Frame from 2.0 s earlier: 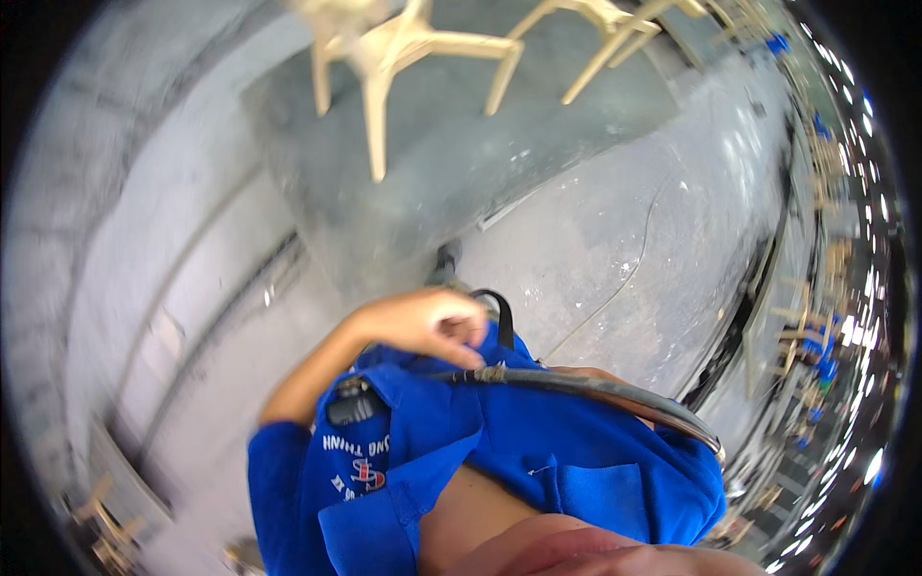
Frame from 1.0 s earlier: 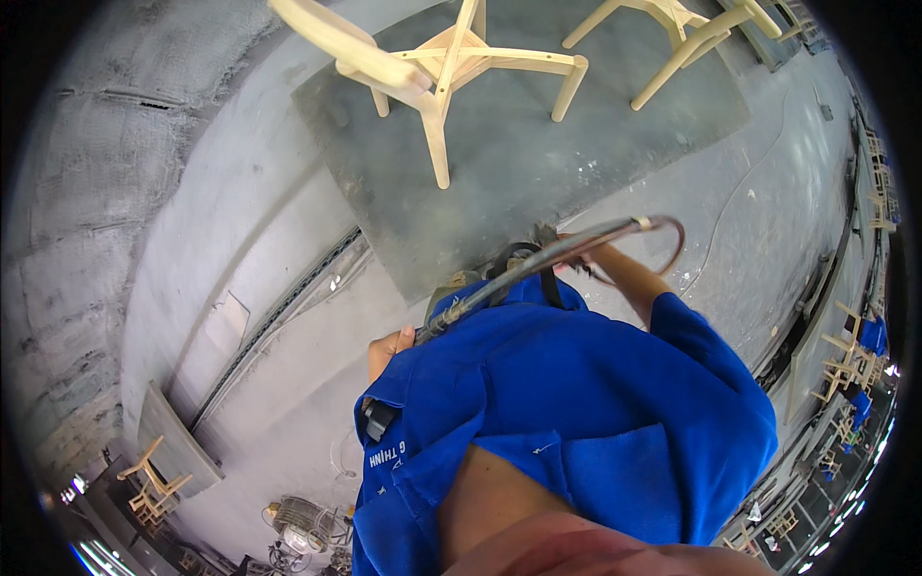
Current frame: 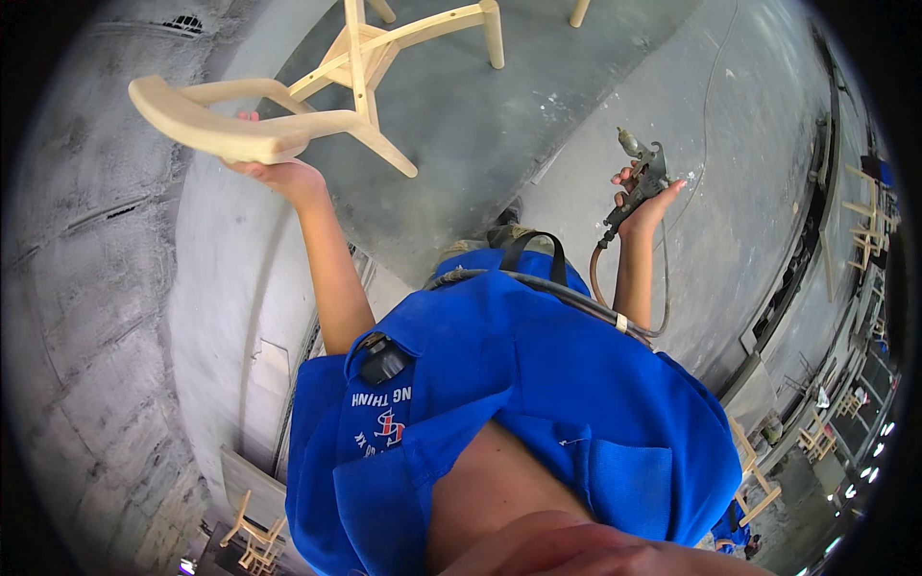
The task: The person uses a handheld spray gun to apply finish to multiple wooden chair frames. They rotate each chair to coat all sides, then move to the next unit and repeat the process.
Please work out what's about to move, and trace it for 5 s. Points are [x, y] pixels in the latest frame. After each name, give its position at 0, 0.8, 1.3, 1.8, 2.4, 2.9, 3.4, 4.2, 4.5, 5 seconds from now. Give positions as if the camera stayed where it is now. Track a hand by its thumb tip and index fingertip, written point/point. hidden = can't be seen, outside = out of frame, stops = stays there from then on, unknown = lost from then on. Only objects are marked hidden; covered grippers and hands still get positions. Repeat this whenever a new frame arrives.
light wooden chair frame: [353, 69] [374, 93] [361, 140] [334, 150] [321, 147] [326, 164] [341, 186] [315, 182] [316, 174] [324, 173]
metal spray gun: [644, 176] [625, 94] [534, 37] [630, 78] [661, 207] [583, 226] [519, 298] [533, 232] [441, 196] [457, 197]
grey and brown spray hose: [576, 300] [626, 257] [605, 204] [630, 265] [608, 353] [580, 393] [545, 431] [552, 343] [502, 316] [524, 339]
left hand: [251, 173]/[217, 140] [341, 266]/[238, 271] [190, 395]/[180, 334] [126, 281]/[113, 293] [117, 254]/[107, 261] [131, 270]/[114, 265] [119, 309]/[81, 280] [84, 233]/[102, 200] [93, 226]/[105, 208] [112, 219]/[115, 221]
right hand: [686, 181]/[634, 164] [660, 80]/[613, 80] [556, 6]/[519, 30] [659, 56]/[612, 65] [685, 198]/[649, 199] [616, 238]/[570, 232] [582, 282]/[491, 293] [552, 208]/[519, 224] [463, 168]/[433, 193] [473, 168]/[443, 193]

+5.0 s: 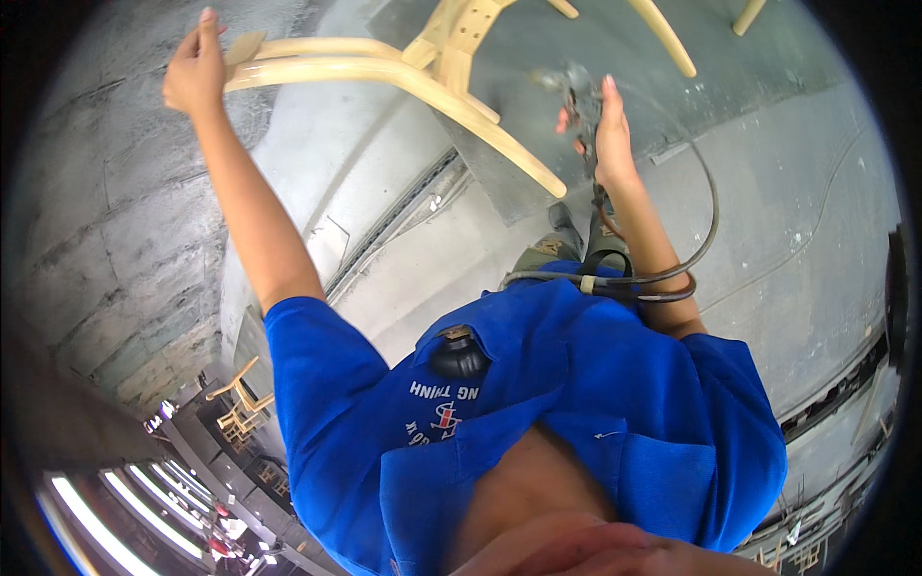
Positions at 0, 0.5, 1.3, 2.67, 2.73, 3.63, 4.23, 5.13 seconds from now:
light wooden chair frame: [447, 50] [452, 46] outside [516, 6] [511, 1] outside outside [386, 9]
metal spray gun: [581, 104] [556, 46] [798, 159] [694, 56] [693, 62] [499, 45] [520, 91] [473, 88]
grey and brown spray hose: [598, 284] [608, 272] [699, 318] [680, 236] [675, 238] [561, 207] [551, 251] [547, 241]
left hand: [212, 14]/[214, 24] [218, 21]/[231, 21] outside unknown
right hand: [606, 79]/[567, 97] [587, 13]/[538, 36] [837, 171]/[785, 133] [709, 31]/[674, 40] [715, 48]/[681, 57] [528, 26]/[494, 43] [556, 81]/[507, 88] [486, 97]/[490, 86]

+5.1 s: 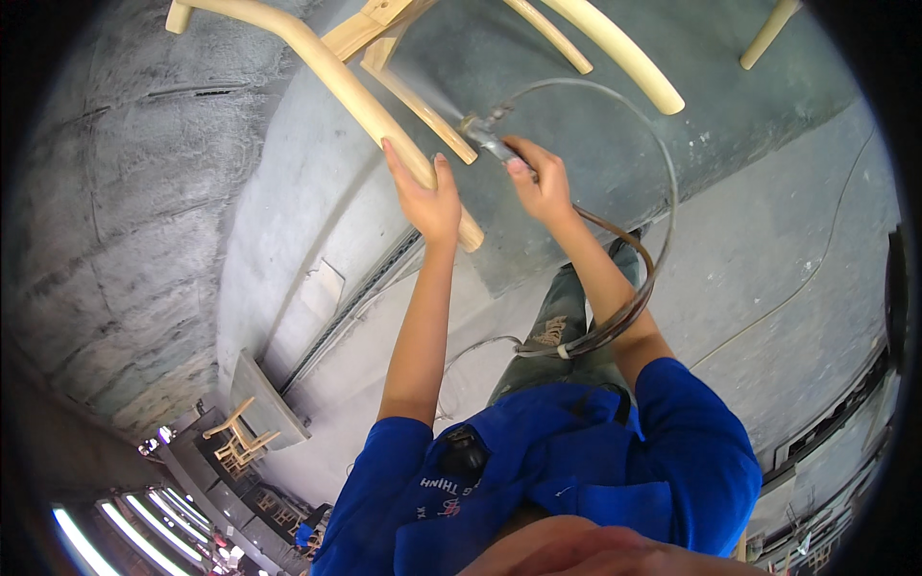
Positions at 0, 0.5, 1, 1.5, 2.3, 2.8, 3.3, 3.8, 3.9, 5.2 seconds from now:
light wooden chair frame: [375, 29] [370, 29] [345, 43] [324, 71] [376, 86] [448, 88] [484, 85] stops
metal spray gun: [493, 141] [545, 153] [434, 39] [193, 32] hidden [811, 343] [821, 369] [742, 284] [738, 286] [602, 329]
grey and brown spray hose: [583, 343] [591, 402] [587, 444] [516, 478] [660, 478] [666, 494] [644, 496] [660, 417] [659, 419] [528, 450]
left hand: [443, 157]/[384, 141] [439, 159]/[383, 143] [459, 185]/[404, 174] [460, 208]/[407, 195] [486, 255]/[468, 242] [524, 264]/[507, 260] [484, 217]/[474, 199] [492, 419]/[493, 417] [489, 437]/[490, 433] [408, 421]/[413, 434]
right hand: [512, 156]/[511, 137] [584, 199]/[562, 164] [539, 31]/[437, 38] [176, 97]/[251, 3] unknown

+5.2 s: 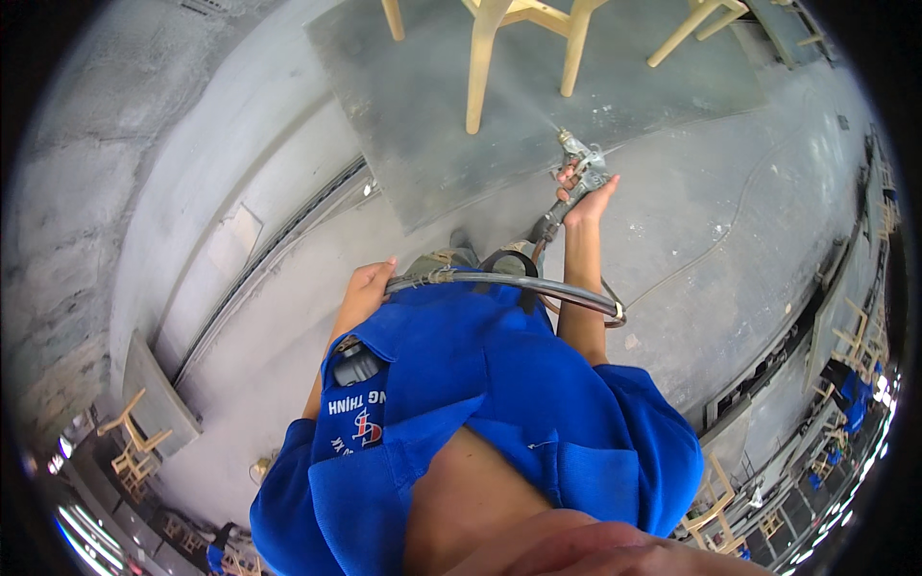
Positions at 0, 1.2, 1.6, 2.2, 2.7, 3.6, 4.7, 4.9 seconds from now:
light wooden chair frame: [511, 17] [511, 17] outside [504, 11] [484, 19] [451, 40] stops
metal spray gun: [583, 170] hidden [620, 261] [620, 232] [768, 217] [647, 174] [642, 196] [579, 157]
grey and brown spray hose: [533, 285] [577, 370] [569, 375] [596, 327] [645, 360] [592, 285] [468, 369] [509, 336]
left hand: [393, 257]/[392, 286] [442, 215]/[446, 235] outside [415, 56]/[406, 24] [657, 24]/outside [436, 315]/[430, 322] [369, 279]/[369, 281] [369, 285]/[367, 289]

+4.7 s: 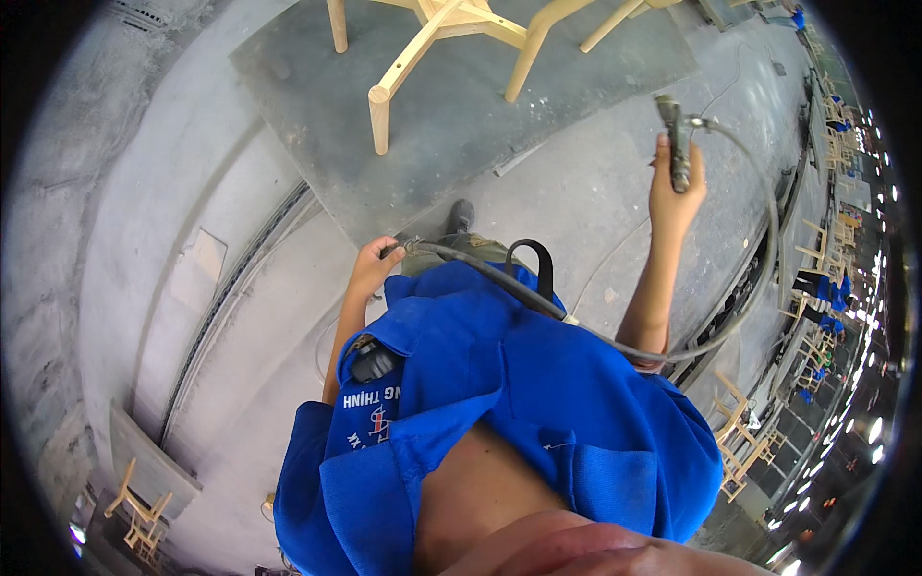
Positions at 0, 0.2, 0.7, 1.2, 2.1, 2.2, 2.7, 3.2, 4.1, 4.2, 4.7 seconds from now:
light wooden chair frame: [458, 17] [458, 17] [458, 17] [458, 17] [458, 17] [458, 17] [458, 17] [458, 17] [444, 80] [449, 90] [468, 40]
metal spray gun: [676, 137] [607, 114] [502, 145] [466, 138] [600, 109] [607, 94] [587, 78] [646, 84] [601, 177] [607, 176] [633, 184]
grey and brown spray hose: [547, 305] [570, 270] [546, 238] [509, 228] [577, 224] [583, 219] [588, 190] [593, 248] [579, 283] [584, 282] [604, 274]
left hand: [404, 251]/[400, 255] [413, 253]/[406, 260] [450, 272]/[438, 281] [452, 262]/[439, 274] [515, 222]/[500, 229] [526, 222]/[510, 227] [499, 216]/[492, 225] [428, 164]/[411, 152] [452, 227]/[441, 207] [478, 235]/[473, 213] [539, 152]/[545, 138]
right hand: [655, 132]/[661, 140] [596, 113]/[593, 131] [510, 133]/[495, 148] [496, 122]/[454, 132] [635, 114]/[592, 97] [637, 105]/[595, 87] [616, 74]/[581, 74] [678, 96]/[638, 75] [625, 164]/[593, 170] [631, 167]/[599, 170] [659, 179]/[627, 173]

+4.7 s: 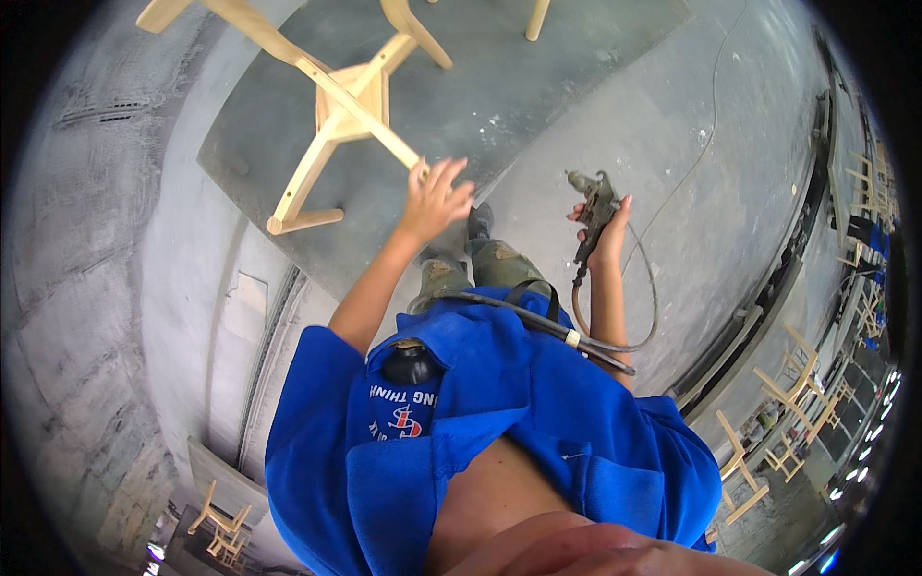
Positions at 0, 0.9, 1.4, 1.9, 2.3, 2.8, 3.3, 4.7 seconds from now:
metal spray gun: [596, 209] [603, 187] [509, 161] [462, 226] [411, 244] [290, 242] [231, 178] hidden
grey and brown spray hose: [562, 333] [565, 290] [542, 327] [482, 322] [449, 330] [442, 431] [415, 391] [259, 426]
left hand: [469, 200]/[467, 186] [436, 322]/[429, 314] [410, 327]/[411, 317] [379, 371]/[377, 365] [356, 389]/[353, 386] [347, 372]/[345, 360] [333, 373]/[331, 366] [305, 417]/[266, 398]
right hand: [631, 196]/[589, 194] [629, 179]/[594, 178] [538, 166]/[507, 165] [492, 204]/[451, 219] [395, 245]/[407, 249] [295, 265]/[301, 232] [223, 206]/[238, 152] unknown

